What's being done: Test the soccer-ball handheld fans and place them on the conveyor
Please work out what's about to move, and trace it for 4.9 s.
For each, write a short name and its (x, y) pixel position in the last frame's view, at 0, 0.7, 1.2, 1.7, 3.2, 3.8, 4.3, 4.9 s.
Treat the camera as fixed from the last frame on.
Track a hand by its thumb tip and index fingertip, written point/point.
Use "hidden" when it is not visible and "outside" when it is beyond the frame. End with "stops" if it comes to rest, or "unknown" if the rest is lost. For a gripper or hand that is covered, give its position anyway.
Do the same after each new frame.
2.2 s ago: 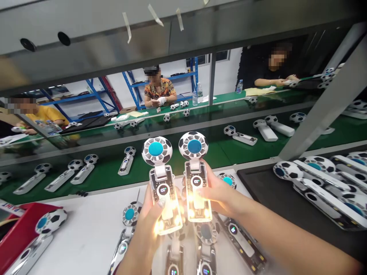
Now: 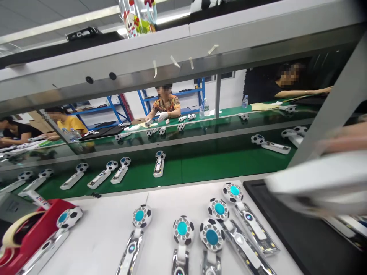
soccer-ball handheld fan: hidden hidden (156, 159) (215, 148) stops
soccer-ball handheld fan: hidden hidden (222, 150) (285, 141) stops
soccer-ball handheld fan: (121, 170) (121, 170) (121, 170) (135, 166) (166, 179) (183, 186) (184, 186) (181, 188)
soccer-ball handheld fan: (159, 163) (159, 163) (159, 163) (166, 157) (190, 165) (212, 176) (210, 179) (208, 182)

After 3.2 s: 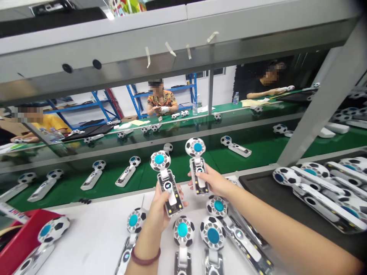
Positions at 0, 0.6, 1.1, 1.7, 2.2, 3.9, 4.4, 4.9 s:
soccer-ball handheld fan: (167, 183) (190, 191) (191, 190) (186, 193) (186, 193) (186, 194) (178, 173) (173, 162)
soccer-ball handheld fan: (198, 167) (228, 172) (227, 175) (221, 178) (219, 181) (216, 181) (308, 200) outside
left hand: (173, 187)/(170, 179) (190, 203)/(184, 185) (188, 205)/(184, 181) (186, 208)/(186, 187) (185, 206)/(184, 186) (189, 213)/(184, 184) unknown
right hand: (196, 172)/(194, 169) (213, 189)/(203, 171) (212, 192)/(202, 172) (213, 197)/(202, 175) (213, 197)/(201, 178) (215, 203)/(201, 178) unknown

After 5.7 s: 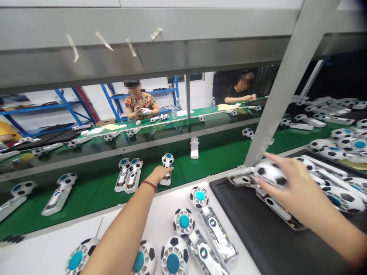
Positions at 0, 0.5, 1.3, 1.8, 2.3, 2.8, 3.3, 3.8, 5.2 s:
soccer-ball handheld fan: (259, 176) (254, 196) stops
soccer-ball handheld fan: (167, 169) (132, 180) (79, 263) (125, 223) (123, 229) (120, 238) (115, 262) (114, 270) outside
soccer-ball handheld fan: (199, 246) (199, 246) (196, 218) (187, 199) (177, 207) (179, 200) (176, 213) (174, 217) (168, 228)
left hand: (172, 168)/(170, 171) (133, 178)/(142, 179) (67, 227)/(107, 222) (133, 220)/(130, 201) unknown
right hand: (255, 179)/(257, 161) (224, 222)/(217, 205) (188, 222)/(191, 192) (190, 182)/(185, 180) (173, 203)/(179, 185) (174, 208)/(177, 198) (176, 234)/(172, 204) (175, 242)/(168, 202) (168, 261)/(167, 204)

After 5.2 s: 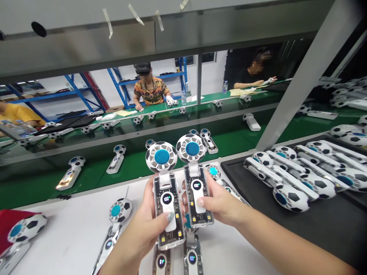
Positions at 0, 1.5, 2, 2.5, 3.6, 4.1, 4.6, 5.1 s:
soccer-ball handheld fan: (166, 196) hidden (160, 138) stops
soccer-ball handheld fan: (196, 181) hidden (196, 126) stops
soccer-ball handheld fan: (155, 152) (155, 152) (217, 133) (218, 132) (182, 170) stops
soccer-ball handheld fan: (150, 145) (150, 145) (150, 145) (183, 138) (152, 179) (143, 174) (148, 176) (150, 176)

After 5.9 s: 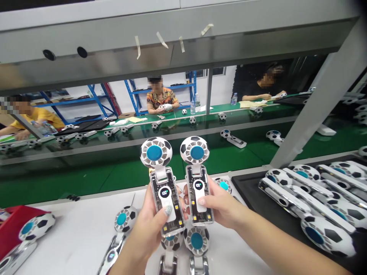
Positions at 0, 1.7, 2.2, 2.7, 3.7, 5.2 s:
soccer-ball handheld fan: (198, 182) hidden (211, 145) stops
soccer-ball handheld fan: (163, 188) hidden (155, 149) (149, 159) stops
soccer-ball handheld fan: (165, 153) (165, 153) (165, 153) (174, 158) (197, 171) (197, 175)
soccer-ball handheld fan: (129, 164) (129, 164) (129, 164) (197, 152) (155, 179) (161, 185)

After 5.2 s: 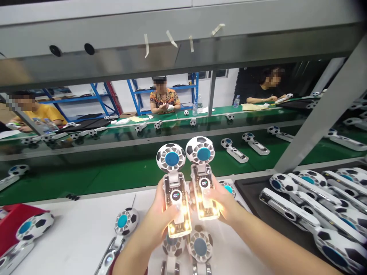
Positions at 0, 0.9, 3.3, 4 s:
soccer-ball handheld fan: (204, 179) (202, 181) (222, 153) (203, 148)
soccer-ball handheld fan: (175, 191) (173, 191) (133, 165) (168, 154)
left hand: (185, 202)/(176, 176) (181, 206)/(173, 178) (150, 158)/(146, 154) (171, 264)/(164, 251)
right hand: (202, 190)/(194, 172) (202, 193)/(195, 177) (214, 152)/(212, 148) (232, 215)/(233, 194)

